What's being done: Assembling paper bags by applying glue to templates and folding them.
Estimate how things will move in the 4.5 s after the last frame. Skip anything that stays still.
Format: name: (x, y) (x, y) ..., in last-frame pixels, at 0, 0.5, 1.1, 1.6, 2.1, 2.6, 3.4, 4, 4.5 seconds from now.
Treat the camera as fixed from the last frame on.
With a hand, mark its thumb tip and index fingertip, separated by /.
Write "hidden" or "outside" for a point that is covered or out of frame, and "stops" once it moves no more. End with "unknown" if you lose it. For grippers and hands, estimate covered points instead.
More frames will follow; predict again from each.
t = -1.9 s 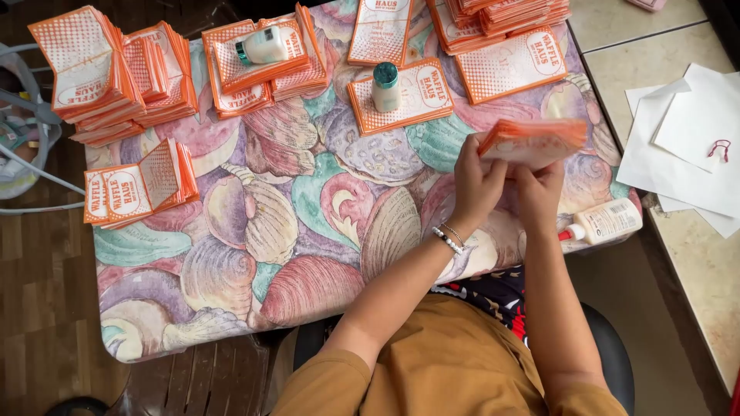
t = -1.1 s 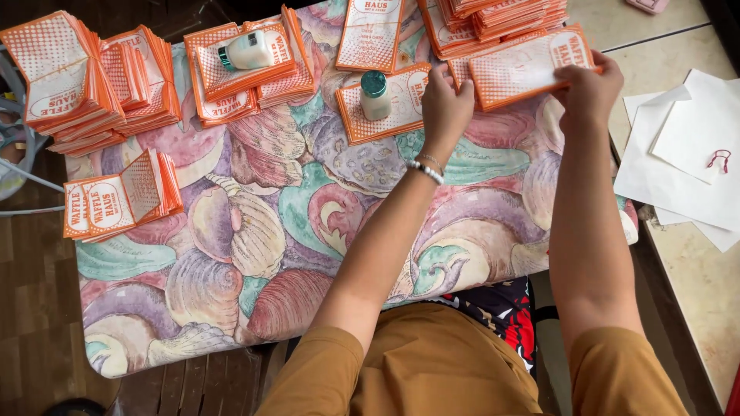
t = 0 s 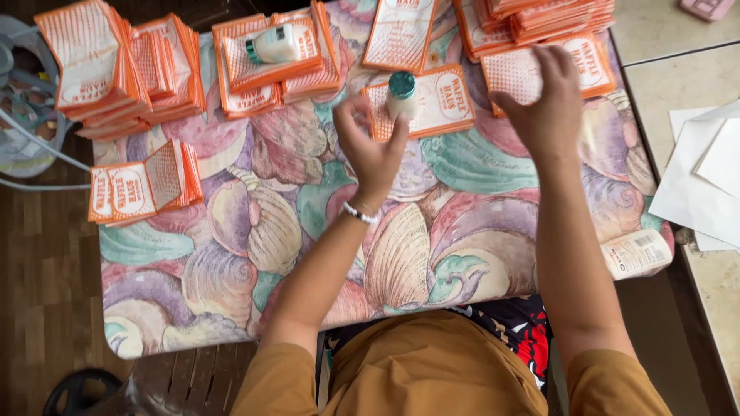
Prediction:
small white bottle with green cap: (401, 96) (335, 91) (335, 98) (341, 97) (338, 95) (341, 98) (377, 94) (368, 91) (368, 91)
Waffle Haus paper bag template: hidden hidden hidden hidden hidden hidden (417, 181) (447, 168) hidden
Waffle Haus paper bag template: hidden hidden hidden hidden hidden hidden (418, 201) (454, 185) hidden
Waffle Haus paper bag template: hidden hidden hidden hidden (409, 124) (413, 159) (421, 219) (458, 203) hidden
Waffle Haus paper bag template: hidden hidden hidden (408, 149) (417, 158) (418, 179) (430, 235) (456, 223) hidden
Waffle Haus paper bag template: (421, 103) (409, 103) (412, 134) (422, 186) (431, 191) (436, 207) (454, 257) (471, 245) (475, 250)
left hand: (401, 112)/(368, 104) (340, 87)/(329, 74) (327, 89)/(332, 83) (342, 92)/(338, 78) (337, 88)/(331, 72) (352, 96)/(341, 90) (395, 103)/(364, 76) (450, 205)/(417, 160) (472, 263)/(465, 218)
right hand: (492, 91)/(533, 48) (387, 106)/(392, 74) (368, 130)/(375, 96) (389, 175)/(389, 140) (395, 162)/(395, 132) (390, 144)/(390, 124) (445, 193)/(444, 170) (460, 264)/(523, 226) (491, 263)/(536, 239)

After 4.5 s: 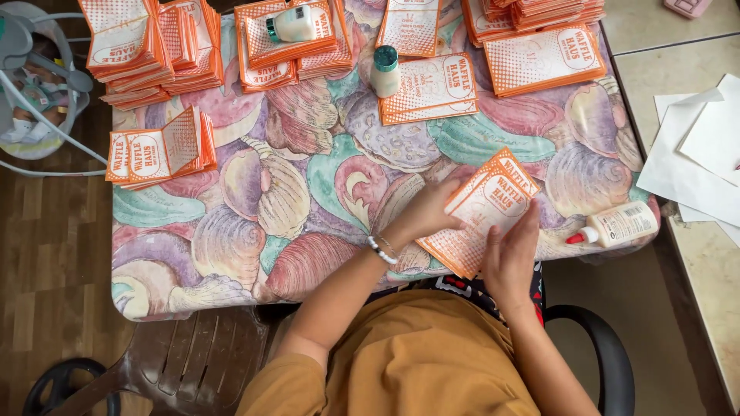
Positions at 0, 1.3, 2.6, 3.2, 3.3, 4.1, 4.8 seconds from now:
Waffle Haus paper bag template: hidden (333, 198) (318, 206) stops
Waffle Haus paper bag template: hidden (398, 188) (386, 215) (377, 203) stops
Waffle Haus paper bag template: hidden (406, 187) (379, 191) (388, 184) (403, 182) (423, 190) (435, 189)
Waffle Haus paper bag template: hidden (396, 192) (358, 193) (363, 184) (379, 180) (421, 189) (482, 178)
Waffle Haus paper bag template: (480, 220) (438, 177) (411, 169) (426, 164) (447, 159) (463, 174) (520, 161)
left hand: (477, 229)/(471, 188) (343, 209)/(308, 181) (318, 203)/(283, 173) (366, 239)/(369, 204) (376, 248)/(378, 208) (386, 248)/(389, 212) (417, 268)/(425, 238)
right hand: (495, 228)/(537, 204) (432, 188)/(444, 186) (408, 176)/(417, 176) (415, 171)/(427, 175) (437, 169)/(449, 177) (472, 185)/(476, 191) (527, 170)/(555, 197)

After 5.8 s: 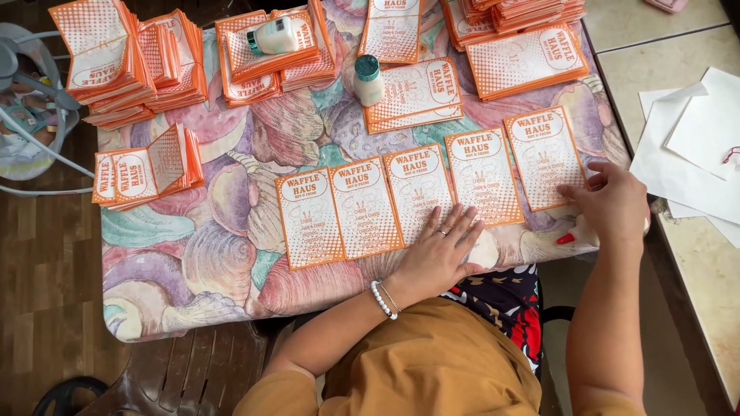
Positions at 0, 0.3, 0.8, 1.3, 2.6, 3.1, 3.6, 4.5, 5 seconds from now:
glue bottle with red nozzle: (592, 230) (592, 230) (592, 230) (592, 230) (604, 220) (628, 232) (661, 259) (559, 247) (571, 243)
Waffle Haus paper bag template: (546, 158) (548, 149) (491, 171) (498, 193) (521, 172) (545, 180) (549, 187) stops
left hand: (483, 269)/(483, 223) (484, 273)/(483, 222) (500, 206)/(503, 197) (482, 199)/(483, 202) (514, 223)/(541, 205) (511, 218)/(553, 219) (515, 238)/(535, 216) (509, 238)/(537, 216) (508, 236)/(537, 217)
right hand: (560, 189)/(590, 166) (588, 168)/(588, 172) (510, 222)/(502, 227) (565, 210)/(556, 219) (601, 214)/(636, 231) (618, 228)/(638, 224) (641, 248)/(674, 247) (539, 242)/(550, 246) (549, 237)/(559, 244)

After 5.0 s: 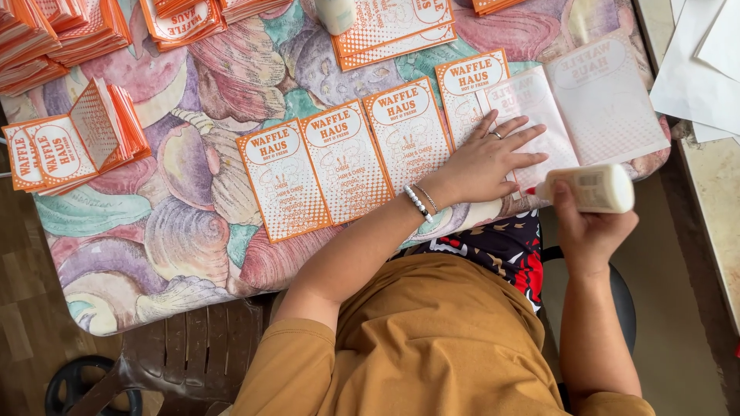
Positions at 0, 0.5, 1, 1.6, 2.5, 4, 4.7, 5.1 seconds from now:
glue bottle with red nozzle: (587, 188) (598, 186) (602, 189) (643, 178) (640, 179) (628, 180) (654, 175) (676, 176)
left hand: (512, 184)/(546, 159) (513, 183)/(546, 158) (514, 183)/(547, 165) (515, 186)/(553, 155) (515, 187)/(557, 134) stops
right hand: (562, 182)/(571, 189) (573, 179)/(582, 187) (580, 178)/(592, 185) (620, 166)/(630, 176) (618, 167)/(631, 169) (608, 169)/(621, 170) (633, 163)/(653, 162) (650, 162)/(676, 166)

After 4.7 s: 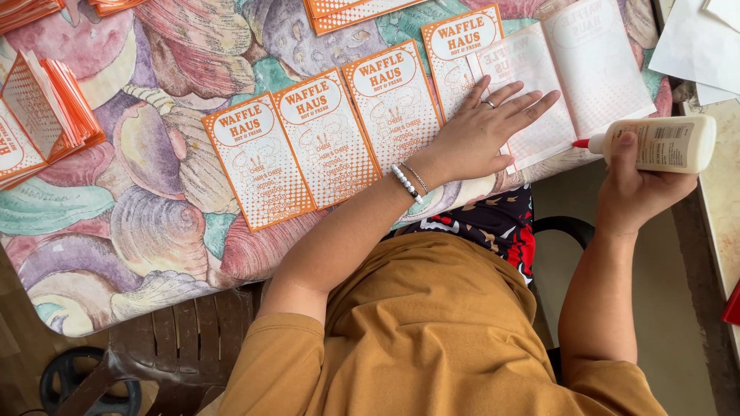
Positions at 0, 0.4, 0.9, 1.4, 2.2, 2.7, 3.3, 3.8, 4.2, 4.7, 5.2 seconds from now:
glue bottle with red nozzle: (656, 144) (679, 144) (734, 163) (714, 183) (534, 172) (533, 176) (552, 174) (588, 170) (608, 165) (591, 166) (649, 156)
Waffle Haus paper bag template: (558, 82) (559, 83) (546, 89) (528, 92) (527, 87) (523, 84) stops
left hand: (508, 162)/(552, 97) (508, 160)/(553, 99) (520, 158)/(543, 125) (528, 149)/(550, 121) (478, 168)/(492, 145) (481, 167)/(491, 145) (483, 168)/(490, 146) (479, 167)/(488, 147) stops
right hand: (634, 132)/(656, 131) (653, 131)/(680, 134) (738, 147)/(732, 155) (704, 172)/(713, 179) (512, 171)/(535, 168) (509, 169)/(523, 177) (530, 163)/(547, 166) (563, 158)/(580, 163) (583, 153)/(601, 159) (570, 154)/(578, 162) (627, 141)/(633, 151)

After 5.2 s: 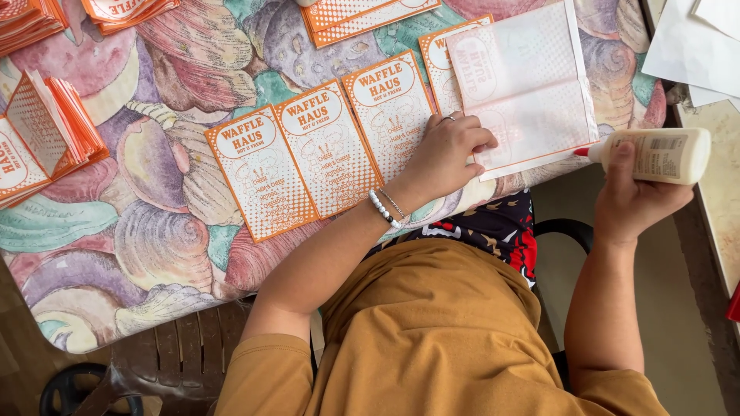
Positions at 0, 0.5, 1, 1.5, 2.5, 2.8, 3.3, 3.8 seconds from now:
glue bottle with red nozzle: (652, 156) (670, 150) (657, 158) (646, 160) (579, 170) (562, 175) (713, 147) outside
left hand: (479, 170)/(490, 152) (479, 170)/(492, 151) (478, 169)/(491, 152) (478, 169)/(490, 152) (480, 173)/(490, 150) (477, 172)/(492, 148) (486, 155)/(494, 145) (496, 101)/(497, 8)
right hand: (630, 142)/(636, 151) (645, 137)/(662, 142) (635, 145)/(649, 148) (627, 145)/(640, 150) (555, 162)/(563, 175) (529, 170)/(557, 165) (708, 138)/(694, 136) outside

